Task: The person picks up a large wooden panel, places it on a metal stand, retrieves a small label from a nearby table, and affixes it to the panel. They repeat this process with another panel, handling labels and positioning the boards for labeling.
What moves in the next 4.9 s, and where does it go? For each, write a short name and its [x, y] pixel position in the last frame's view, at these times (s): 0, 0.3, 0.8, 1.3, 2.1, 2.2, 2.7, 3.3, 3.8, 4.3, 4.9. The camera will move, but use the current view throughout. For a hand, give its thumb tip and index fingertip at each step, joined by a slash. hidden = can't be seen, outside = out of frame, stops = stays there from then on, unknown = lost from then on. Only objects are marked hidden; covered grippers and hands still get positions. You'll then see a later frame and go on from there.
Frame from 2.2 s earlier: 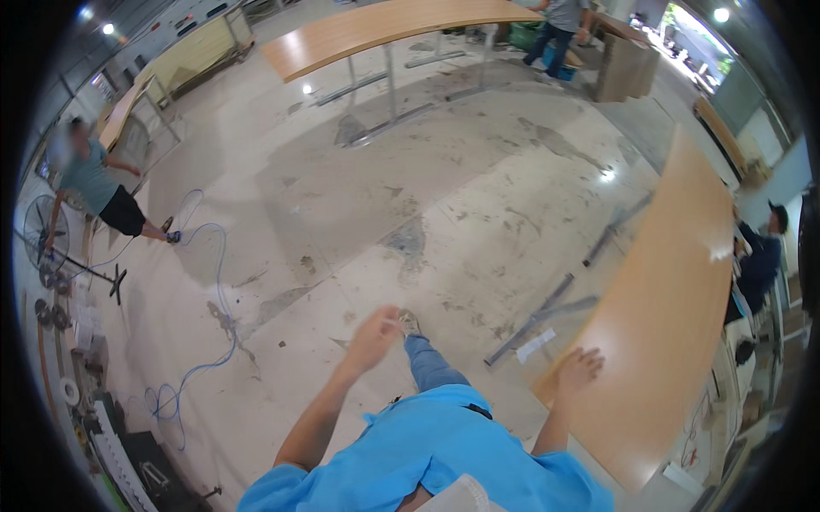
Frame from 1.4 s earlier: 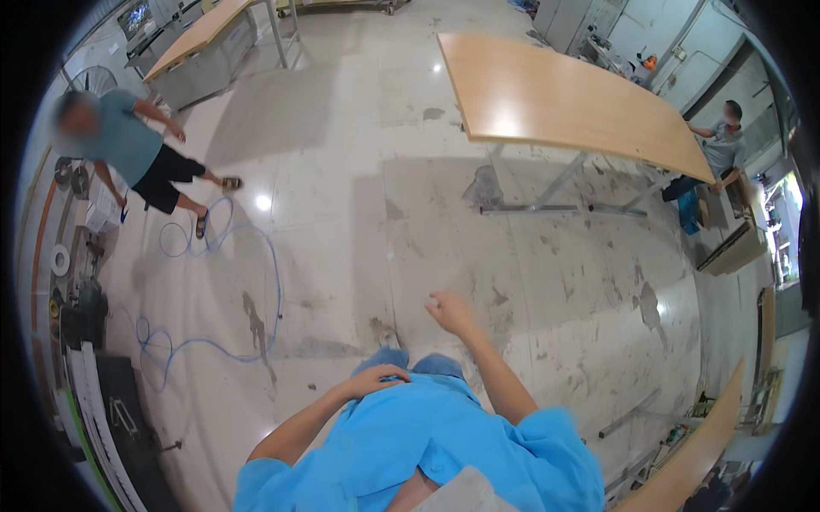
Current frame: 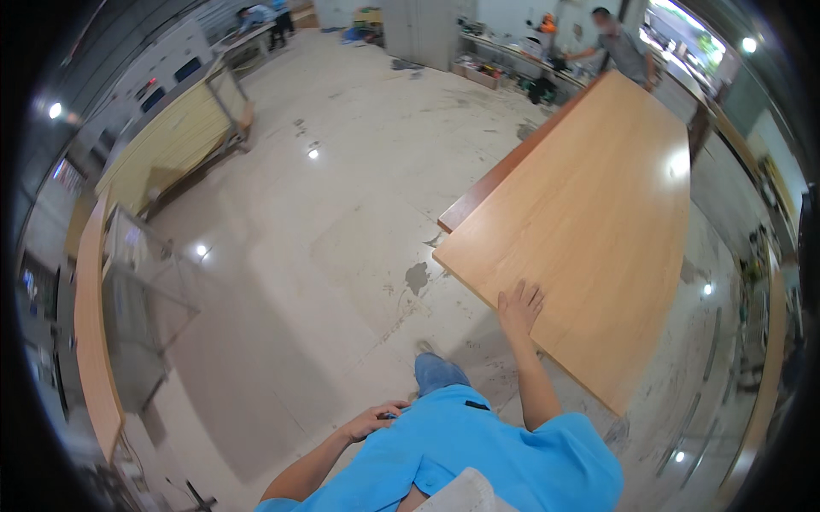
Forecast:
left hand: [399, 418]/[403, 418] [367, 345]/[368, 346] [357, 261]/[360, 264] [352, 184]/[353, 187] [361, 114]/[363, 117] [360, 111]/[362, 115] [349, 110]/[350, 115] [362, 112]/[363, 120] [355, 149]/[353, 156] [325, 41]/[319, 51] [358, 27]/[355, 36]
right hand: [503, 294]/[525, 282] [485, 256]/[510, 249] [504, 218]/[523, 217] [532, 311]/[542, 321] [431, 112]/[434, 116] [393, 103]/[395, 105] [415, 149]/[416, 154] [362, 231]/[368, 236] [371, 219]/[370, 221] [332, 287]/[333, 287] [359, 301]/[358, 302]

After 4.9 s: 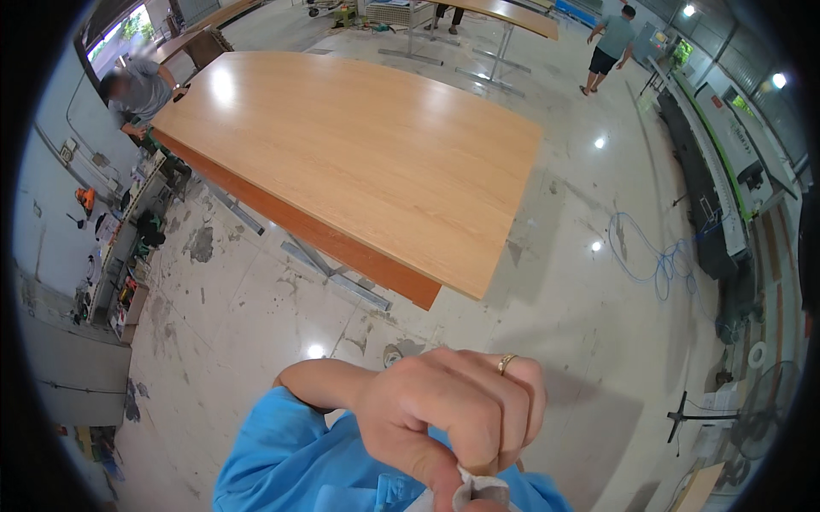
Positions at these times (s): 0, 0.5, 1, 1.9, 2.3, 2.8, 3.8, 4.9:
left hand: [408, 510]/[479, 483] [613, 334]/[625, 283] [627, 333]/[633, 290] [463, 326]/[462, 330] [462, 383]/[462, 378] [447, 370]/[444, 362] [455, 353]/[450, 355] [449, 351]/[442, 352]
right hand: [466, 393]/[465, 394] [491, 351]/[492, 351] [515, 231]/[514, 232] [416, 274]/[408, 251] [442, 289]/[434, 267] [441, 288]/[433, 269] [442, 292]/[431, 270] [436, 293]/[428, 272]

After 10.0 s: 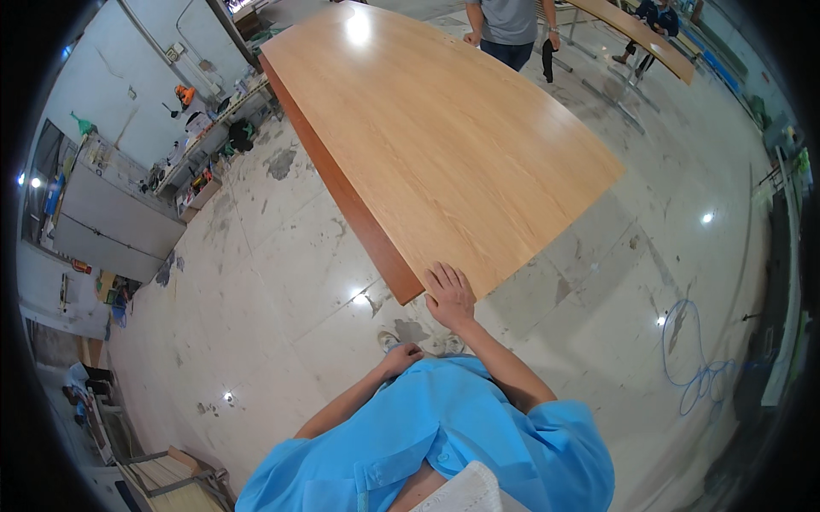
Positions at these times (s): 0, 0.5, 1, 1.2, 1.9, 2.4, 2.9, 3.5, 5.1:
left hand: [422, 354]/[420, 353] [428, 351]/[426, 348] [449, 317]/[450, 308] [459, 302]/[465, 273] [504, 285]/[498, 245] [564, 280]/[563, 253] [661, 346]/[659, 341] [688, 323]/[680, 321] [602, 89]/[598, 94]
right hand: [429, 296]/[430, 271] [427, 294]/[428, 271] [471, 360]/[478, 350] [492, 427]/[487, 428] [555, 420]/[552, 420] [593, 374]/[590, 376] [636, 366]/[631, 368] [686, 370]/[682, 371] [640, 106]/[639, 109]

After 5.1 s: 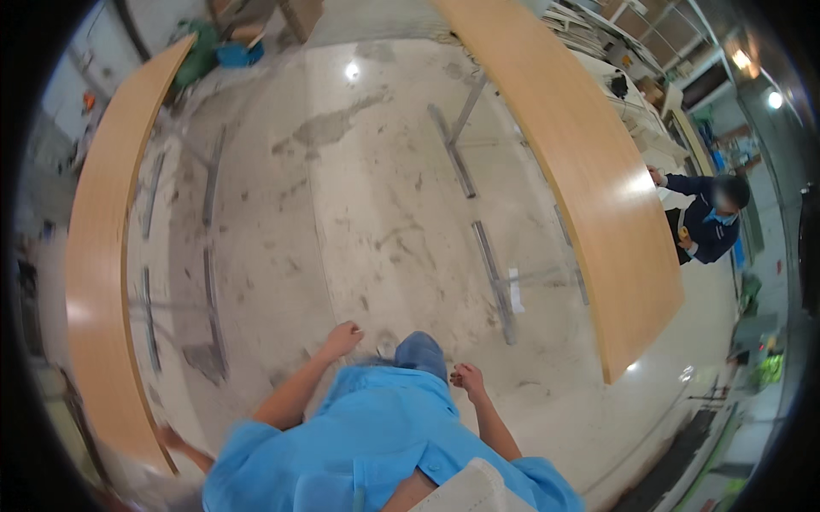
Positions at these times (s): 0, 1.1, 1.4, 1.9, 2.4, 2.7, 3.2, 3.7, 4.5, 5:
left hand: [362, 332]/[357, 331] [326, 60]/[326, 65] [368, 4]/[367, 8] [358, 14]/[354, 16] outside [506, 16]/[504, 18] [523, 42]/[519, 44] [535, 58]/[532, 58] stops
right hand: [459, 366]/[456, 368] [414, 19]/[412, 23] [450, 7]/[452, 10] [473, 1]/[478, 3] [475, 3]/[477, 5] [499, 25]/[498, 28] [519, 43]/[519, 46] [535, 57]/[535, 63] stops

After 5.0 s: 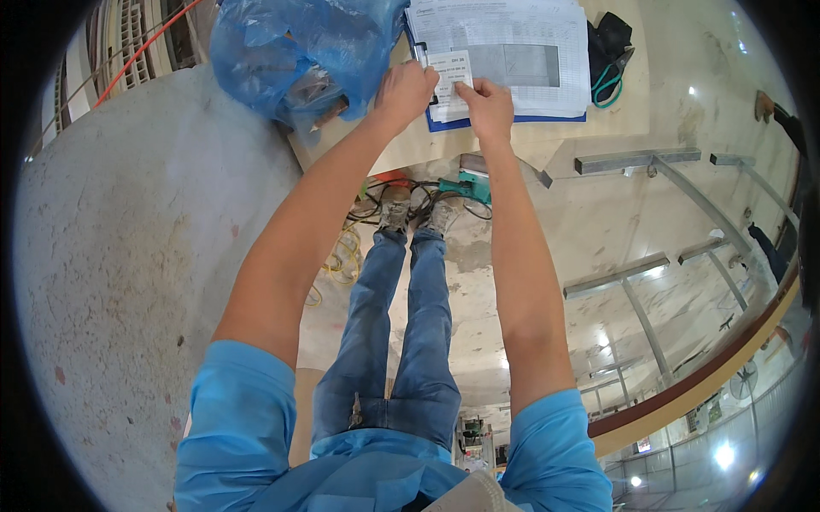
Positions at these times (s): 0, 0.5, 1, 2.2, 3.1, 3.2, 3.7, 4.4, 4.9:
small white printed paper labels: [450, 83] [452, 86] [439, 99] [459, 122] [461, 94] [471, 88] [484, 249] outside outside
left hand: [431, 72]/[418, 84] [428, 70]/[421, 84] [425, 68]/[421, 82] [435, 73]/[421, 84] [433, 66]/[419, 84] [437, 65]/[420, 86] [418, 199]/[447, 196] outside outside
right hand: [457, 86]/[465, 89] [466, 89]/[473, 91] [454, 113]/[454, 97] [462, 138]/[463, 116] [478, 97]/[468, 82] [488, 92]/[479, 76] [461, 240]/[449, 239] outside outside

